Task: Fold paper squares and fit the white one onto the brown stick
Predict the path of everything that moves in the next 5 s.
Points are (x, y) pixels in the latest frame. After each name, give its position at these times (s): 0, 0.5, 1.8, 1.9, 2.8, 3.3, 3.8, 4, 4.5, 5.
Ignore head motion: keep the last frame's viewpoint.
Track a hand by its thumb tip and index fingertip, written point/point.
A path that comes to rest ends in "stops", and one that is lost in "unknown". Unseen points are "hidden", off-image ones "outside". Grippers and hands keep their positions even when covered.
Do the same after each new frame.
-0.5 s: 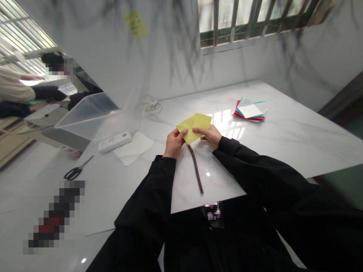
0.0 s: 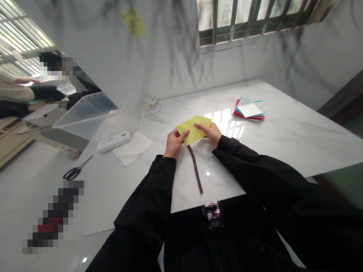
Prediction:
yellow folded paper square: (193, 129) (189, 128) (190, 131) (190, 131) (190, 131) (191, 130) (191, 130) (191, 130) (182, 127) (184, 128)
left hand: (191, 130)/(188, 128) (187, 129)/(184, 127) (189, 131)/(188, 128) (189, 131)/(188, 128) (190, 132)/(189, 129) (189, 131)/(188, 129) (190, 131)/(188, 128) (191, 132)/(189, 127) (183, 129)/(180, 126) (184, 129)/(182, 127)
right hand: (193, 124)/(194, 124) (199, 114)/(195, 124) (190, 130)/(191, 131) (190, 130)/(191, 131) (190, 130)/(191, 131) (190, 129)/(192, 129) (191, 129)/(192, 129) (191, 129)/(191, 129) (201, 121)/(200, 121) (212, 111)/(214, 109)

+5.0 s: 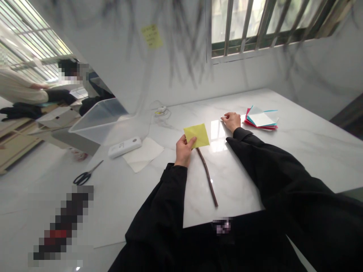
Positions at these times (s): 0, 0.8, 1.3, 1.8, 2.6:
yellow folded paper square: (197, 135) (198, 137) (197, 139) (201, 139) (204, 140)
left hand: (198, 136)/(194, 134) (200, 138)/(195, 134) (198, 139)/(195, 136) (203, 140)/(199, 136) (207, 141)/(203, 138)
right hand: (222, 118)/(224, 116) (221, 124)/(221, 125) (216, 131)/(217, 129) (205, 142)/(205, 142) (205, 141)/(206, 141)

